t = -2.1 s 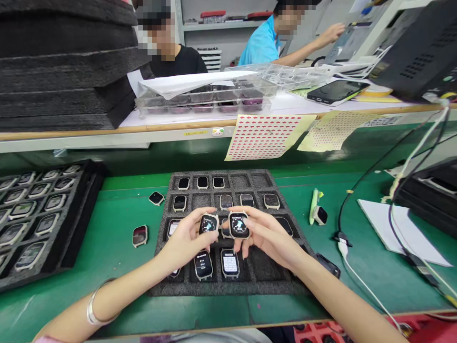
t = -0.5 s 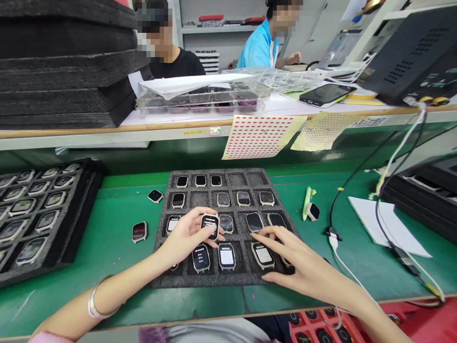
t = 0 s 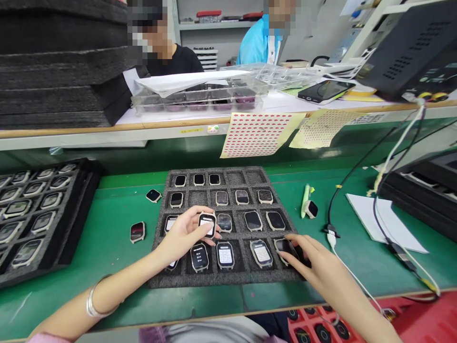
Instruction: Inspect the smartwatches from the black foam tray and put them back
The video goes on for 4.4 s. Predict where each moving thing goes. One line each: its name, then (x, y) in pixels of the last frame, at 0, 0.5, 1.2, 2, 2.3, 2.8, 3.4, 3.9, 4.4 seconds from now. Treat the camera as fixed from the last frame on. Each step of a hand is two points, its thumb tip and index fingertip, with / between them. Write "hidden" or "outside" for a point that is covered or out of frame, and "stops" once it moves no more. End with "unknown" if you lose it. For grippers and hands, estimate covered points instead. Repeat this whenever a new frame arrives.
silver square smartwatch: (287, 251) (292, 236) (319, 237) (267, 214) (264, 214) (268, 212) stops
silver square smartwatch: (225, 222) (225, 222) (234, 217) (233, 220) (230, 214) stops
left hand: (216, 225)/(215, 213) (220, 222)/(216, 213) (244, 215)/(237, 211) (243, 223)/(244, 214) (241, 218)/(239, 203) stops
right hand: (284, 251)/(285, 241) (286, 233)/(286, 230) (311, 231)/(292, 213) (271, 216)/(252, 198) (270, 215)/(252, 198) (272, 214)/(257, 198) stops

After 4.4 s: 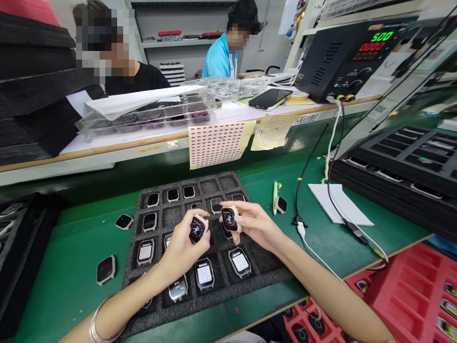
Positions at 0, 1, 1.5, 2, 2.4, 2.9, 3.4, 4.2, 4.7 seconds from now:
silver square smartwatch: (229, 218) (227, 225) (235, 230) (274, 295) stops
silver square smartwatch: (198, 229) (199, 227) (198, 228) (201, 233) (202, 230) (200, 241) (197, 252) (192, 271) (192, 271)
silver square smartwatch: (229, 230) (229, 230) (229, 230) (229, 230) (229, 230) (229, 230) (229, 230) (228, 251) (199, 232)
silver square smartwatch: (249, 222) (249, 222) (249, 222) (249, 222) (249, 222) (251, 228) (264, 257) (292, 220) (233, 217)
black foam tray: (197, 236) (197, 236) (197, 236) (197, 236) (197, 236) (197, 236) (196, 264) (193, 268) (193, 268)
left hand: (207, 231)/(208, 215) (202, 229)/(204, 216) (204, 230)/(202, 216) (208, 229)/(205, 221) (211, 240)/(204, 215) (215, 249)/(205, 232) (206, 261)/(194, 262) (237, 255)/(229, 247) (216, 235)/(211, 217)
right hand: (235, 219)/(222, 203) (226, 222)/(215, 207) (236, 250)/(223, 212) (271, 258)/(254, 228) (243, 219)/(244, 214) (244, 228)/(248, 226) (261, 258)/(263, 260) (299, 214)/(290, 207) (241, 214)/(222, 200)

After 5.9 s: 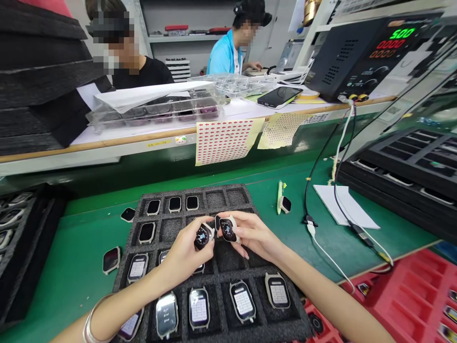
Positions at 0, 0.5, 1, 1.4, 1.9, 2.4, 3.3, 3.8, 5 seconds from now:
silver square smartwatch: (204, 236) (202, 235) (202, 234) (201, 232) (205, 228) (206, 227) (199, 231) stops
right hand: (234, 229)/(219, 214) (233, 228)/(219, 212) (234, 229)/(221, 212) (235, 229)/(220, 212) (232, 221)/(221, 210) (234, 223)/(222, 204) (236, 231)/(221, 212) (237, 233)/(221, 216) (238, 234)/(223, 216)

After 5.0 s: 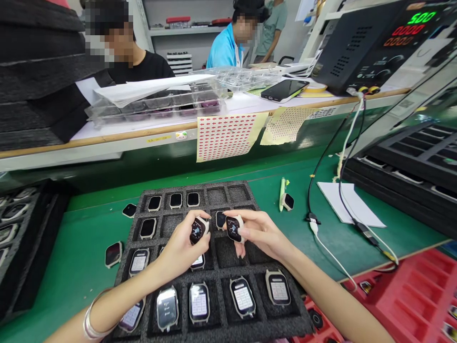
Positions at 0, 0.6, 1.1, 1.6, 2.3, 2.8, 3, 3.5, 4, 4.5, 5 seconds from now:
silver square smartwatch: (199, 230) (198, 229) (207, 225) (208, 227) (200, 230) (200, 232) (198, 232) (199, 231) (198, 229) (197, 230) (205, 224)
right hand: (239, 231)/(224, 213) (238, 229)/(222, 212) (235, 223)/(225, 201) (234, 222)/(225, 204) (235, 230)/(222, 212) (238, 232)/(223, 215) (237, 233)/(223, 215) (237, 230)/(223, 214) (237, 233)/(222, 215) (237, 234)/(221, 215) (236, 226)/(223, 209)

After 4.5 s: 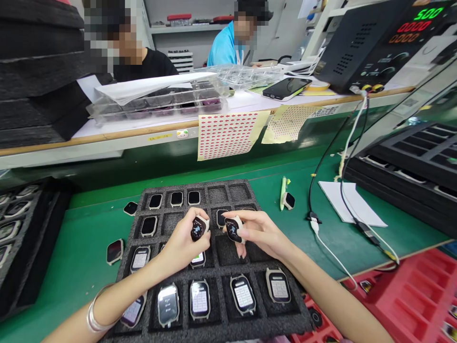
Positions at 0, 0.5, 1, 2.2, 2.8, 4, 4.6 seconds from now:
silver square smartwatch: (199, 228) (207, 222) (207, 224) (199, 227) stops
left hand: (206, 232)/(208, 220) (212, 228)/(211, 209) (212, 229)/(212, 214) (208, 231)/(210, 216) (211, 233)/(213, 218) stops
right hand: (238, 232)/(222, 213) (237, 224)/(224, 207) (235, 223)/(223, 201) (236, 229)/(221, 213) (235, 229)/(219, 212) stops

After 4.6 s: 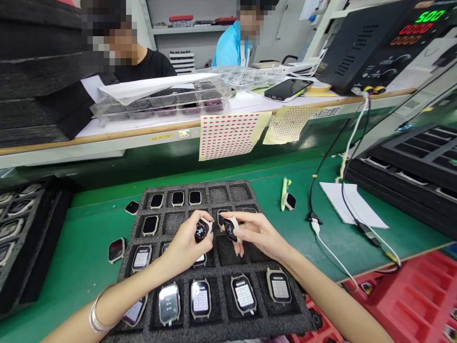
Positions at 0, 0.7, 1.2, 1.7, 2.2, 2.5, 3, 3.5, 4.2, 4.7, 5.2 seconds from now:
left hand: (209, 232)/(213, 220) (211, 232)/(211, 216) (210, 229)/(211, 211) (211, 230)/(213, 214) (210, 235)/(213, 223) (211, 235)/(213, 222) (210, 231)/(212, 218) stops
right hand: (234, 232)/(220, 214) (236, 230)/(220, 212) (236, 223)/(224, 202) (237, 221)/(226, 202) (235, 232)/(223, 211) (236, 231)/(222, 211) (235, 232)/(221, 213) (235, 229)/(221, 213) (233, 230)/(220, 209) (236, 227)/(224, 205) (234, 231)/(222, 212)

